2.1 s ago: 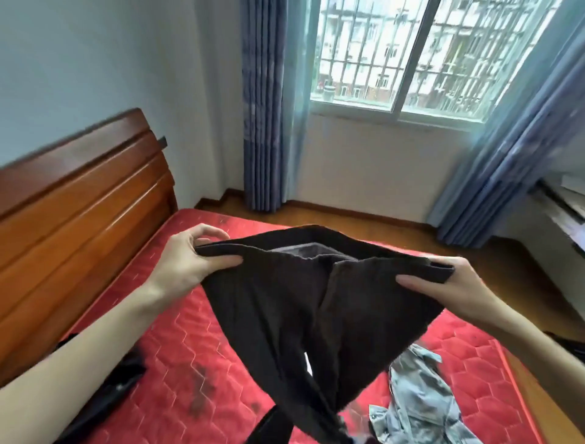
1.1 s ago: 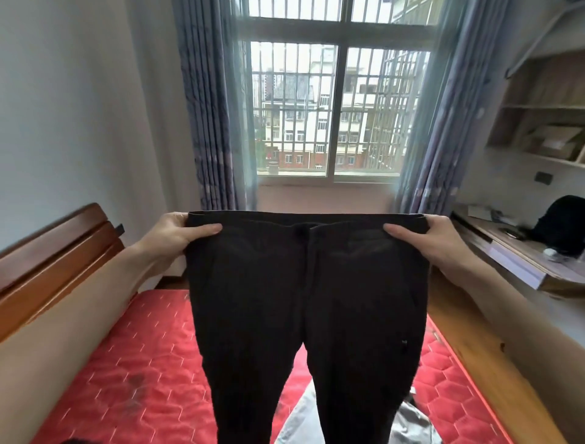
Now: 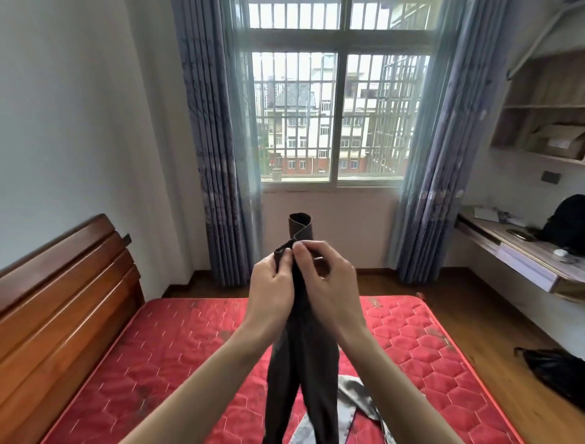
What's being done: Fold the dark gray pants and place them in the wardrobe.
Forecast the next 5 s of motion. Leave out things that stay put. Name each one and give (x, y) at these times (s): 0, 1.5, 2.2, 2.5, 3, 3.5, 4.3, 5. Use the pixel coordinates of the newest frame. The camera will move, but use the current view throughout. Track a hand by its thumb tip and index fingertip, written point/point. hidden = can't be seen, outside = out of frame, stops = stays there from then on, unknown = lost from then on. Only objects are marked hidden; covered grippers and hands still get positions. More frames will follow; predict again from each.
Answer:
dark gray pants: (303, 352) (219, 279) (229, 334) (245, 421) outside outside outside outside
left hand: (288, 250)/(307, 256) (205, 204)/(199, 206) (210, 365)/(209, 366) outside outside outside outside outside
right hand: (300, 245)/(294, 247) (243, 204)/(248, 210) (267, 368)/(262, 359) outside outside outside outside outside

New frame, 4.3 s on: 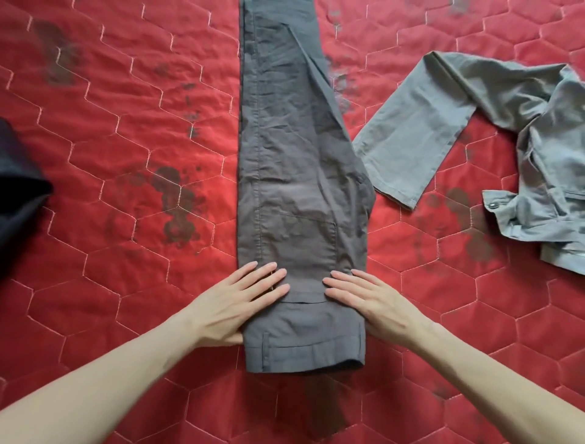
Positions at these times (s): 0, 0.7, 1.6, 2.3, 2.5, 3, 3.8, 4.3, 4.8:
dark gray pants: (300, 192) (297, 191) (298, 175) (297, 162) (298, 174) (288, 222) (279, 198) stops
left hand: (258, 330)/(285, 280) (266, 260)/(257, 293) (303, 286)/(299, 247) (271, 295)/(287, 264) (274, 313)/(297, 280) (257, 342)/(283, 330) (237, 239)/(237, 217) (261, 240)/(249, 208) (277, 291)/(272, 239)
right hand: (345, 307)/(327, 287) (347, 266)/(351, 267) (321, 265)/(328, 229) (365, 308)/(338, 254) (375, 327)/(343, 268) (378, 332)/(367, 316) (342, 207)/(333, 208) (334, 224)/(357, 198) (308, 267)/(327, 222)

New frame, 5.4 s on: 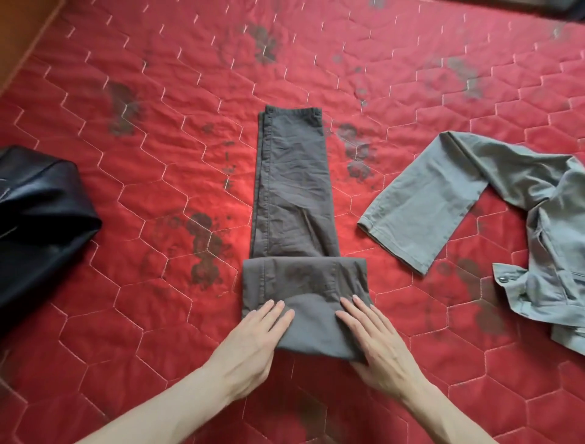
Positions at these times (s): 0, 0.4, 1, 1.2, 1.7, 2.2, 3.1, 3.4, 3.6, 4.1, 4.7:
dark gray pants: (298, 256) (292, 277) (293, 252) (291, 258) (289, 256) (293, 265) (292, 281) (282, 261) (277, 264) (279, 264) (275, 269)
left hand: (264, 348)/(289, 316) (254, 326)/(262, 312) (261, 275)/(244, 260) (261, 265)/(240, 257) (268, 285)/(262, 258) (274, 344)/(278, 280) (264, 278)/(262, 278) (251, 258)/(239, 245) (243, 257)/(213, 242) (272, 274)/(258, 241) (257, 258)/(248, 263)
right hand: (353, 364)/(336, 312) (368, 343)/(379, 315) (343, 259)/(343, 258) (341, 256)/(344, 262) (334, 270)/(348, 242) (310, 330)/(320, 268) (347, 286)/(351, 270) (326, 235)/(328, 230) (322, 232)/(336, 220) (283, 260)/(296, 229) (301, 242)/(308, 247)

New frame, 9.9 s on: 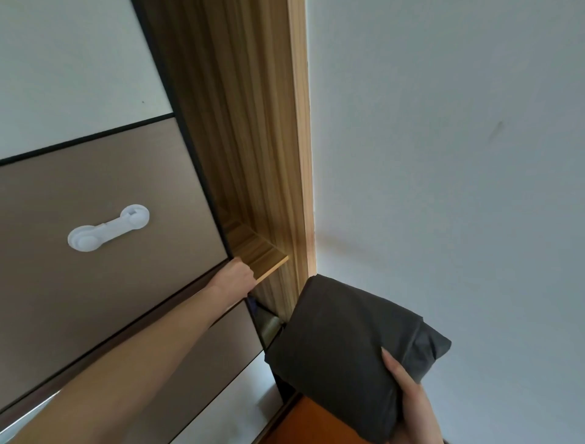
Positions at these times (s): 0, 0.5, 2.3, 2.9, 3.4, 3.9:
dark gray pants: (352, 352) (343, 363) (229, 388) (190, 390) (176, 389) (178, 338)
sliding wardrobe door: (105, 247) (65, 268) outside outside outside outside
left hand: (249, 282)/(242, 279) (217, 307)/(214, 303) outside outside outside (83, 363)/(83, 356)
right hand: (374, 358)/(375, 344) (352, 381)/(354, 366) outside/(210, 423) outside/(149, 429) (104, 433)/(138, 410) (160, 309)/(166, 316)

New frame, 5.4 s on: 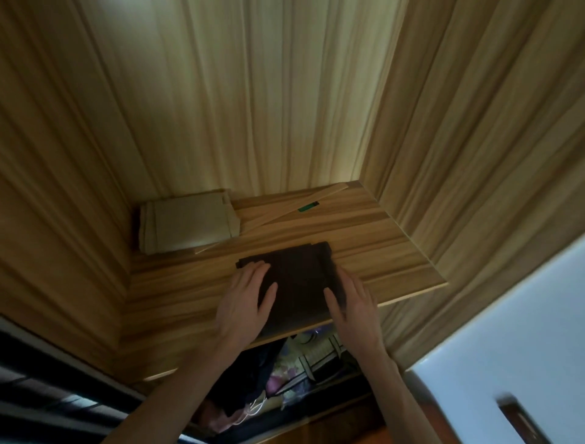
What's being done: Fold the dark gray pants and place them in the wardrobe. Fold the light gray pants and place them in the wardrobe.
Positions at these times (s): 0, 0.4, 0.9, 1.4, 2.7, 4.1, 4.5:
dark gray pants: (292, 286) (290, 272) (290, 272) hidden hidden hidden hidden
left hand: (272, 281)/(266, 265) (297, 331)/(300, 295) outside unknown
right hand: (329, 290)/(337, 270) (348, 349)/(379, 319) outside unknown

